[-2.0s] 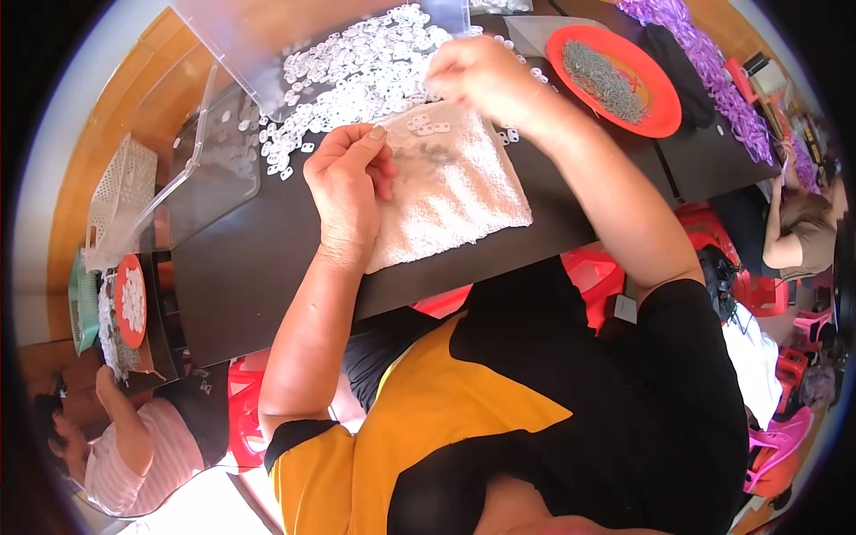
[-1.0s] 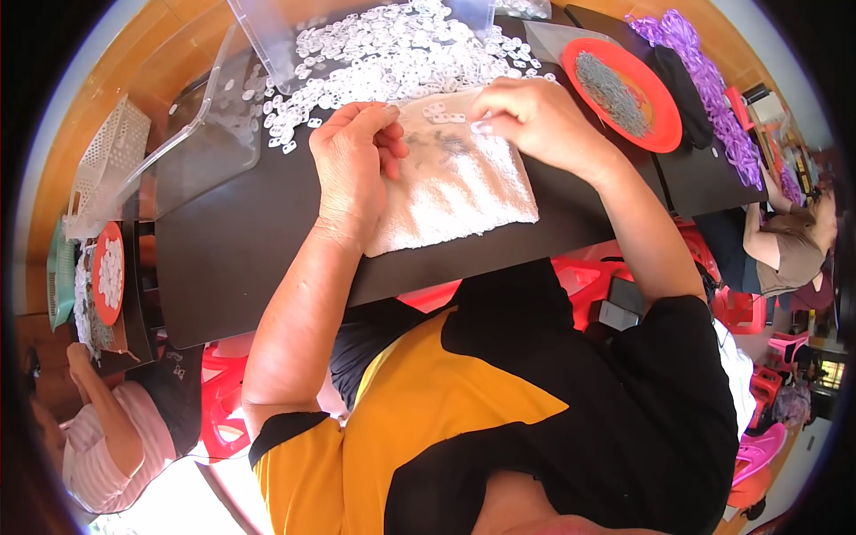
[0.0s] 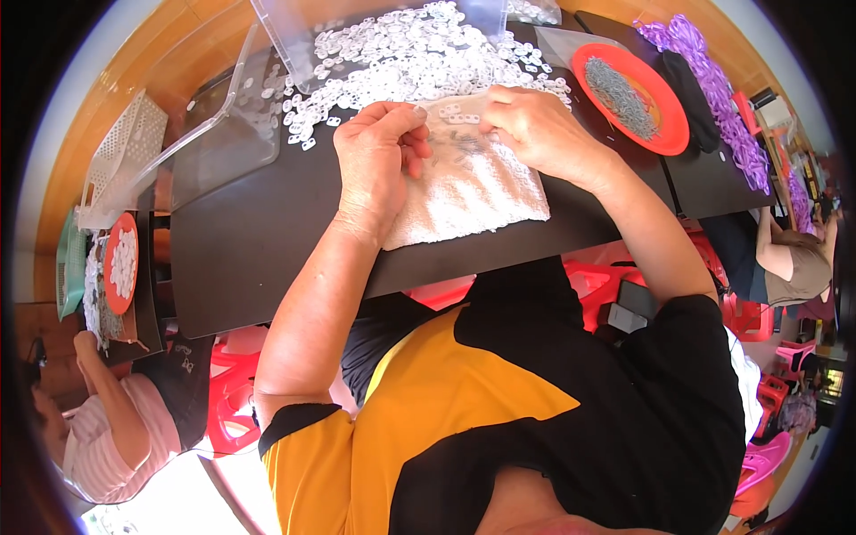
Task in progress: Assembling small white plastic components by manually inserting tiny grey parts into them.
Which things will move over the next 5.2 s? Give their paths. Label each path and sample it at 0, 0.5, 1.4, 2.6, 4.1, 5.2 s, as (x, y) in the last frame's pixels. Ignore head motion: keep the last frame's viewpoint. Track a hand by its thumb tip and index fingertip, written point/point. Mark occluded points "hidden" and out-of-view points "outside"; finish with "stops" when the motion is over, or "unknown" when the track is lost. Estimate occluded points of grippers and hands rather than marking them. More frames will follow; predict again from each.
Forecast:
small white plastic buckle base: (420, 108) (427, 109) hidden (434, 100) (438, 116) (429, 112)
right hand: (504, 132)/(491, 131) (478, 113)/(483, 107) (446, 89)/(434, 82) (453, 102)/(452, 97) (492, 127)/(486, 127) (479, 168)/(477, 164)

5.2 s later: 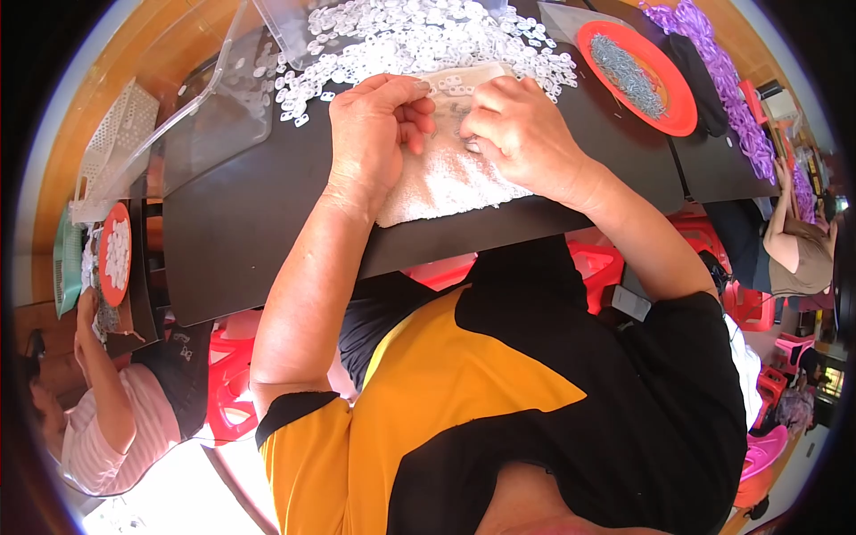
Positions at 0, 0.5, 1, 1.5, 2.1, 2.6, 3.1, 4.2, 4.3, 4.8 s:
small white plastic buckle base: (427, 84) (411, 76) hidden hidden hidden (424, 72) stops
left hand: (417, 86)/(424, 91) (392, 72)/(402, 71) (362, 71)/(384, 74) (365, 72)/(386, 76) (367, 69)/(382, 70) (416, 74)/(419, 77) (420, 76)/(426, 79) (415, 81)/(416, 86) (415, 81)/(418, 85) (419, 81)/(420, 81)
right hand: (481, 142)/(478, 138) (436, 139)/(436, 126) (389, 135)/(382, 130) (392, 137)/(388, 129) (405, 101)/(400, 96) (445, 68)/(442, 61) (454, 69)/(447, 58) (447, 68)/(427, 54) (449, 74)/(437, 60) (447, 88)/(442, 69)

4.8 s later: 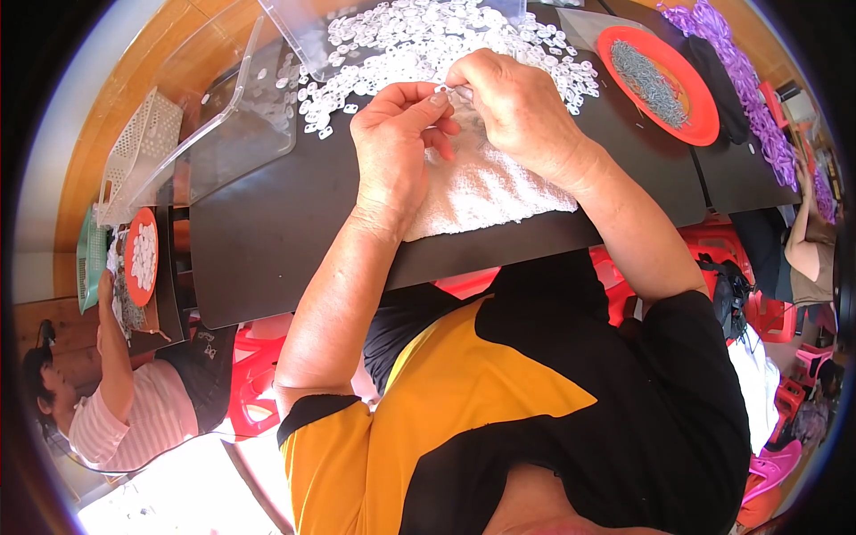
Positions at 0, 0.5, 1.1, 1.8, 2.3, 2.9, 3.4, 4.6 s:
small white plastic buckle base: (441, 90) (438, 100) (435, 100) (439, 103) (434, 107) (438, 113) (432, 110) (434, 106)
left hand: (440, 95)/(441, 94) (438, 101)/(439, 105) (434, 103)/(434, 106) (439, 106)/(438, 109) (434, 109)/(434, 115) (438, 115)/(437, 122) (430, 110)/(432, 117) (432, 107)/(436, 113)
right hand: (468, 102)/(462, 83) (467, 104)/(458, 95) (461, 107)/(451, 97) (467, 116)/(463, 107) (462, 120)/(460, 109) (451, 127)/(458, 115) (450, 126)/(454, 115) (456, 110)/(448, 106)

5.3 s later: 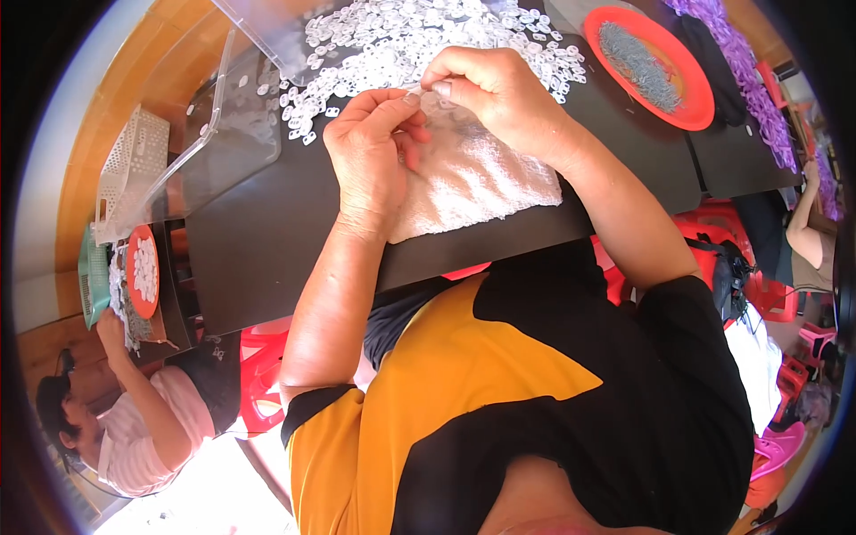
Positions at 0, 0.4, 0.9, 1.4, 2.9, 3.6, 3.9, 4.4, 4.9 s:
small white plastic buckle base: (415, 94) (414, 97) (423, 99) (414, 94) (422, 91) (428, 100) (440, 109) (441, 113) (436, 124)
small white plastic oval cap: hidden (493, 107) (488, 115) (439, 73) (424, 80) (431, 90) (443, 101) (443, 106) (438, 118)
left hand: (409, 96)/(412, 100) (410, 99)/(412, 101) (419, 103)/(421, 105) (410, 96)/(411, 103) (421, 96)/(419, 95) (439, 109)/(415, 82) (455, 120)/(433, 91) (462, 128)/(442, 97) (457, 132)/(440, 116)
right hand: (441, 86)/(434, 82) (499, 69)/(490, 69) (498, 112)/(492, 103) (444, 72)/(441, 70) (440, 77)/(429, 74) (444, 79)/(434, 74) (446, 82)/(441, 82) (444, 93)/(454, 115) (441, 107)/(451, 130)

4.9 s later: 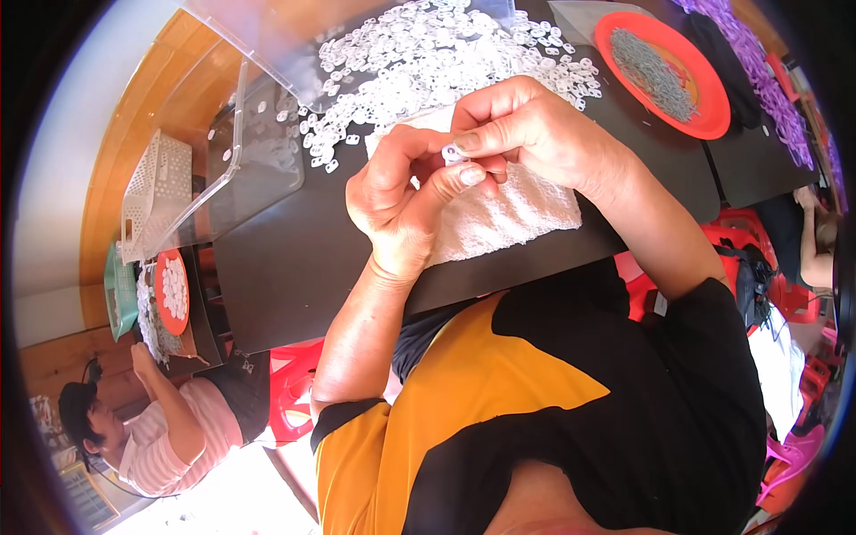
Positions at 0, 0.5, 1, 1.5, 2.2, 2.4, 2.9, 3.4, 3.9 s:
small white plastic buckle base: (452, 156) (458, 161) (448, 146) (457, 142) (145, 150) hidden hidden hidden hidden
small white plastic oval cap: (453, 152) (459, 157) (449, 143) (457, 141) (145, 150) hidden hidden hidden hidden
small white plastic buckle base: hidden hidden hidden hidden (482, 121) (490, 118) (453, 127) (442, 136) (429, 117)
left hand: (473, 164)/(455, 148) (488, 174)/(459, 151) (474, 153)/(452, 139) (465, 154)/(452, 141) (152, 153)/(137, 148) (177, 144)/(160, 141) (443, 115)/(463, 139) (430, 127)/(438, 129) (415, 119)/(425, 116)
right hand: (456, 140)/(468, 160) (458, 143)/(468, 160) (455, 129)/(459, 152) (459, 124)/(468, 145) (491, 89)/(487, 87) (504, 107)/(499, 109) (469, 123)/(469, 116) (518, 108)/(519, 102) (490, 107)/(493, 99)

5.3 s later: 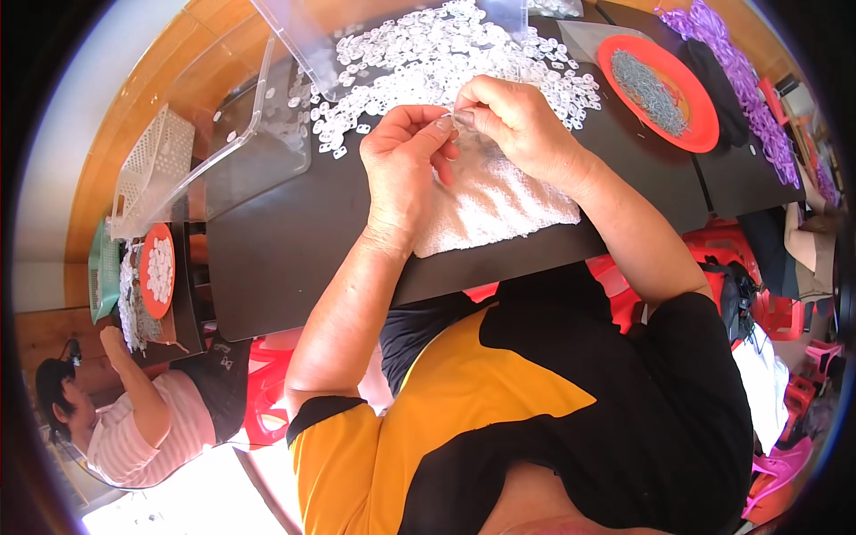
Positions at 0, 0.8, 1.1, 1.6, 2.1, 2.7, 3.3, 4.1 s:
small white plastic oval cap: hidden hidden hidden hidden hidden hidden (450, 93) (519, 124)
left hand: (445, 120)/(446, 118) (441, 121)/(441, 119) (443, 122)/(445, 124) (445, 122)/(447, 131) (449, 130)/(450, 134) (450, 134)/(449, 144) (442, 125)/(448, 130) (439, 128)/(445, 132)
right hand: (467, 112)/(467, 111) (467, 128)/(464, 115) (473, 134)/(472, 118) (475, 138)/(474, 124) (475, 139)/(470, 126) (468, 133)/(464, 130) (466, 95)/(463, 87) (546, 112)/(539, 110)

